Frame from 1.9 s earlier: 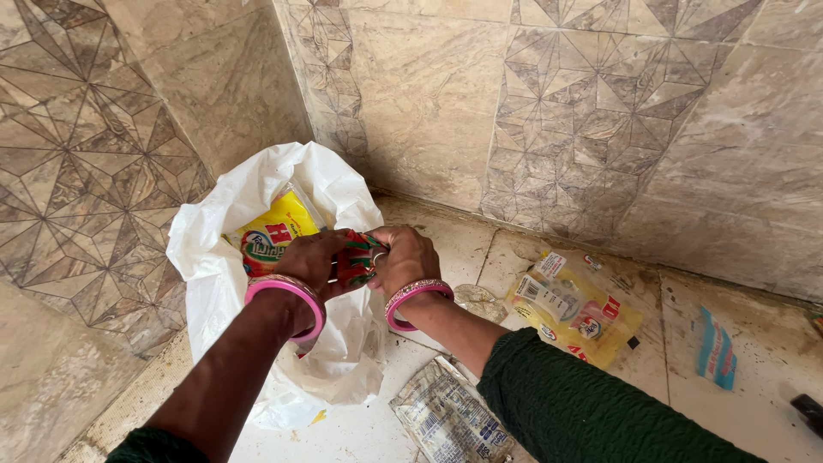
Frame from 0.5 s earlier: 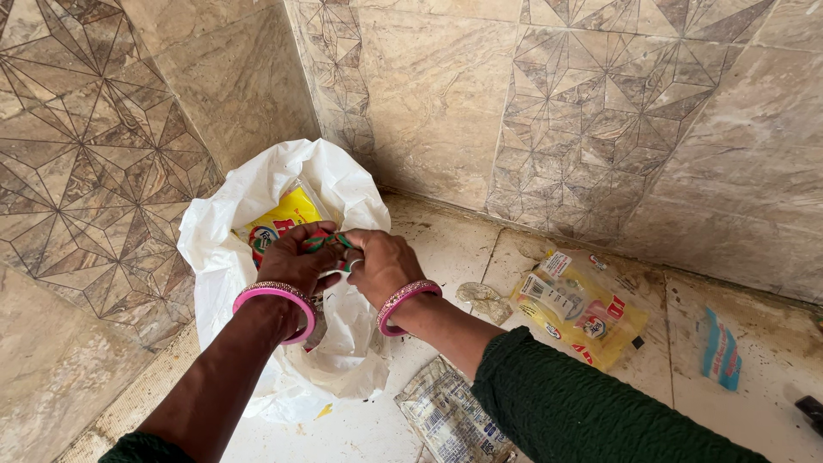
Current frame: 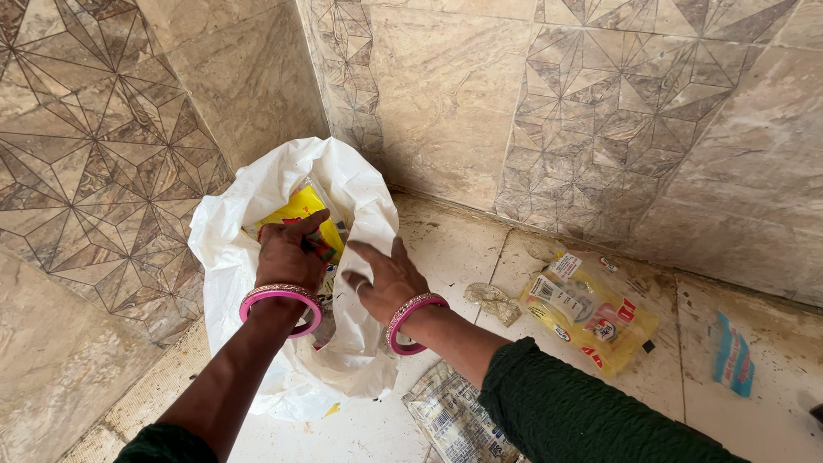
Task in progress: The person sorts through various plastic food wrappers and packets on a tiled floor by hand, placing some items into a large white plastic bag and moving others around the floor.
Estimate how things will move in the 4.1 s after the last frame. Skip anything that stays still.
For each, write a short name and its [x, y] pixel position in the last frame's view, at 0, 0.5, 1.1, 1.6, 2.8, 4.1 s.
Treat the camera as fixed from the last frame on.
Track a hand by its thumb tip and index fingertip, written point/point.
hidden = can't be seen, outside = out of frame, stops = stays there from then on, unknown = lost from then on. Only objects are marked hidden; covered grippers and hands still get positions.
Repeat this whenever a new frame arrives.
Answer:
red and green wrapper: [316, 247] [310, 269] [302, 297] stops
blue Surf Excel packet: [455, 415] [455, 415] [455, 415] [455, 415] [455, 415] [438, 320]
left hand: [307, 252]/[327, 212] [328, 249]/[332, 233] [349, 267]/[347, 242] [369, 271]/[378, 254] [435, 377]/[428, 306] [411, 320]/[419, 304]
right hand: [346, 278]/[352, 242] [352, 303]/[355, 257] [361, 301]/[356, 258] [390, 283]/[383, 269] [442, 383]/[434, 343] [443, 311]/[431, 297]

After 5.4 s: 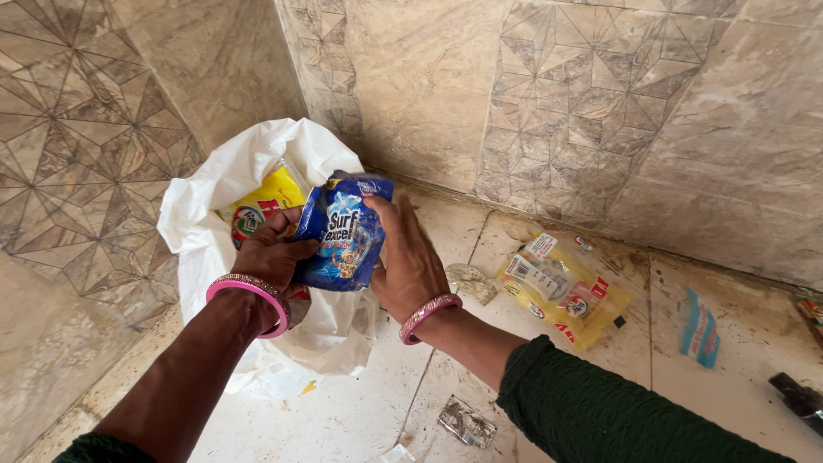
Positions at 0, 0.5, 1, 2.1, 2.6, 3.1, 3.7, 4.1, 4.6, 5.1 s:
large white plastic bag: [273, 257] [273, 257] [273, 257] [265, 259] [272, 258] [269, 255] [243, 236] [265, 254] [271, 251] [271, 251]
blue Surf Excel packet: [342, 233] [309, 226] [308, 243] [295, 254] [295, 239] [276, 248] [259, 253] [245, 256] [282, 261] [282, 261]
left hand: [317, 244]/[314, 218] [324, 251]/[288, 194] [329, 279]/[311, 193] [286, 286]/[292, 249] [305, 280]/[315, 265] [313, 285]/[307, 249] [268, 229]/[276, 218] [331, 252]/[329, 244] [391, 296]/[393, 292] [417, 368]/[416, 320]
right hand: [376, 258]/[372, 197] [346, 259]/[310, 204] [337, 260]/[305, 215] [305, 293]/[322, 225] [315, 294]/[326, 222] [321, 303]/[339, 211] [263, 283]/[272, 205] [336, 304]/[342, 244] [414, 316]/[406, 304] [441, 387]/[425, 322]

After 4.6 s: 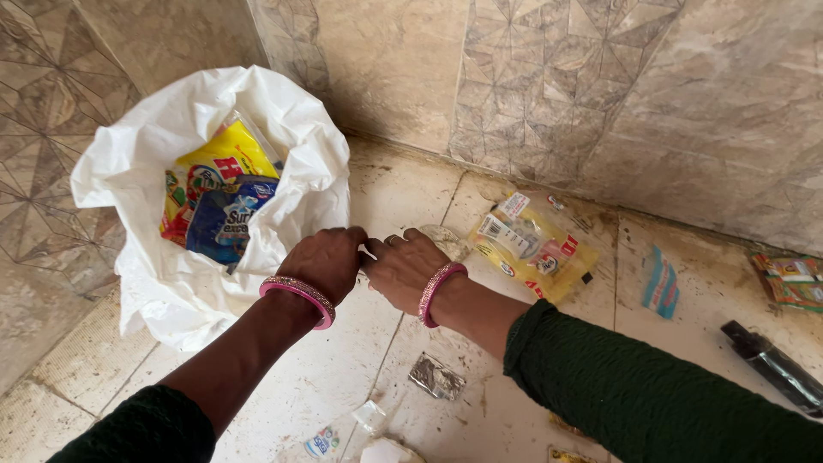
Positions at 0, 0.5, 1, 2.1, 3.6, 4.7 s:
small silver foil sachet: [437, 377] [437, 377] [430, 366] [421, 352] [297, 199] hidden
left hand: [356, 254]/[359, 249] [386, 326]/[384, 278] [381, 313]/[390, 273] [374, 310]/[378, 265] [290, 192]/[296, 185] [244, 214]/[268, 188]
right hand: [382, 274]/[373, 262] [410, 344]/[394, 280] [420, 347]/[387, 299] [413, 322]/[408, 310] [334, 249]/[308, 206] [300, 239]/[272, 212]

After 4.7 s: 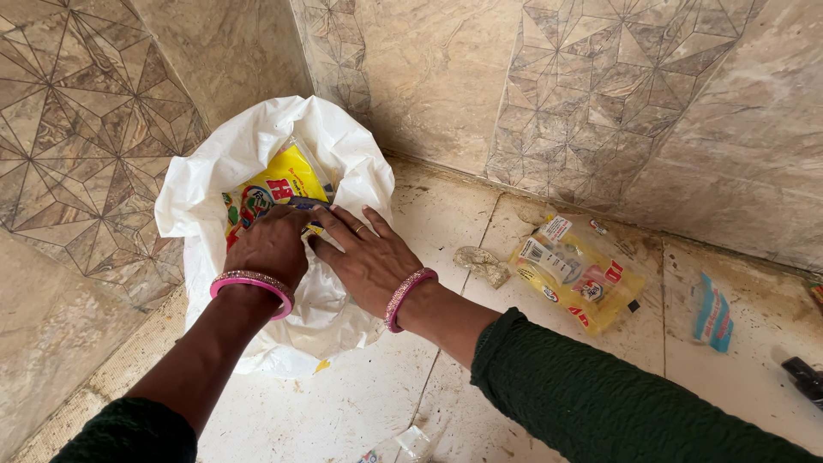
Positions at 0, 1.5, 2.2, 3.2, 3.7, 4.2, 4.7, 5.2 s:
crumpled clear plastic wrapper: [482, 265] hidden hidden [409, 224] [374, 209] [352, 194] [322, 210] [294, 224]
left hand: [291, 240]/[313, 214] [432, 247]/[427, 209] [454, 278]/[442, 240] [398, 224]/[400, 225] [370, 201]/[376, 195] [354, 182]/[356, 179] [308, 229]/[326, 202] [310, 224]/[315, 189]
right hand: [343, 264]/[318, 238] [458, 261]/[439, 222] [470, 269]/[458, 243] [408, 236]/[430, 189] [385, 196]/[384, 187] [368, 235]/[360, 164] [342, 267]/[332, 195] [351, 275]/[337, 211]

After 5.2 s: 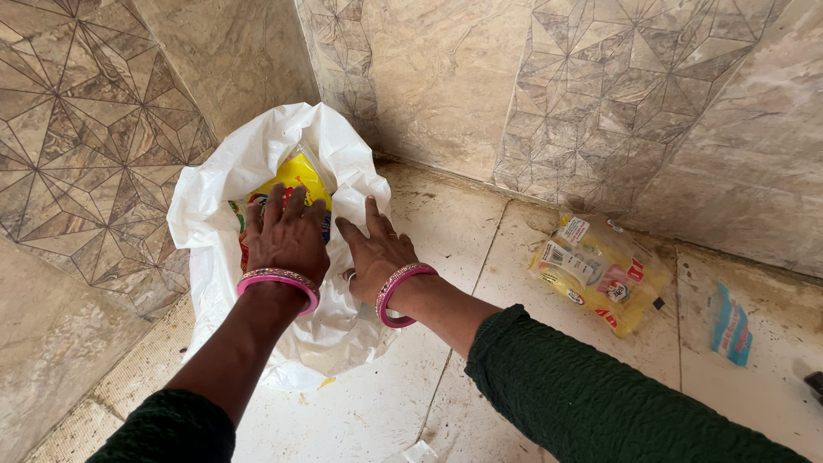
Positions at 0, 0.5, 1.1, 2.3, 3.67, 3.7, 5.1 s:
crumpled clear plastic wrapper: [301, 231] [275, 244] stops
yellow and clear plastic pouch: [601, 271] [601, 271] [601, 271] [631, 266] [520, 227] [517, 225] [378, 227]
left hand: [315, 233]/[320, 197] [354, 218]/[358, 197] [440, 249]/[445, 212] [535, 264]/[524, 204] [461, 235]/[469, 231] [457, 233]/[465, 228] [362, 218]/[365, 193]
right hand: [355, 284]/[342, 220] [374, 267]/[364, 202] [454, 254]/[455, 226] [543, 268]/[539, 223] [491, 245]/[492, 206] [489, 244]/[490, 208] [377, 233]/[406, 170]

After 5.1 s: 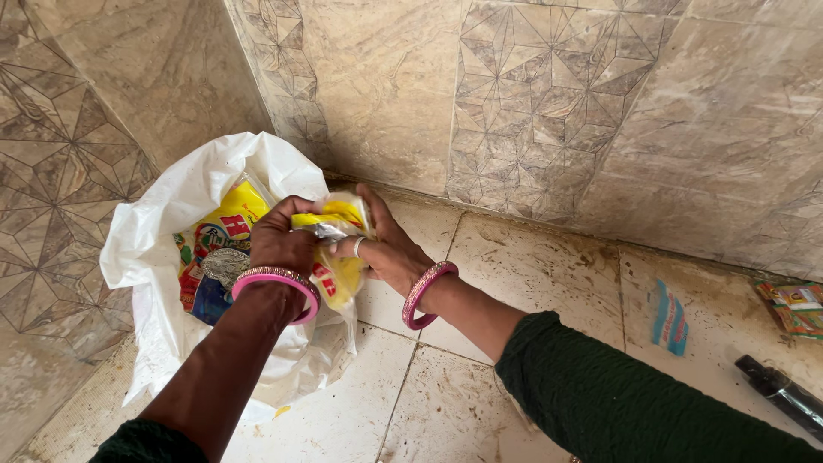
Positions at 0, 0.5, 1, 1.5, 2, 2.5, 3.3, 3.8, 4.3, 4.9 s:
large white plastic bag: [231, 277] [231, 277] [231, 277] [253, 274] [256, 279] [254, 276] [255, 271] [255, 270] [256, 259] [368, 245]
yellow and clear plastic pouch: [333, 244] [328, 231] [321, 232] [286, 236] [288, 257] [284, 251] [282, 269] [281, 280] stops
left hand: [323, 237]/[324, 213] [331, 234]/[313, 181] [335, 264]/[320, 184] [261, 247]/[275, 212] [279, 288]/[278, 222] [289, 280]/[308, 233] [299, 232]/[306, 210] [376, 247]/[356, 200] [402, 214]/[399, 186] [538, 207]/[528, 194]
right hand: [334, 250]/[363, 189] [348, 227]/[341, 208] [341, 236]/[335, 210] [322, 242]/[347, 209] [311, 302]/[329, 222] [328, 279]/[330, 224] [324, 265]/[315, 197] [389, 260]/[393, 211] [408, 254]/[409, 211] [529, 249]/[546, 202]

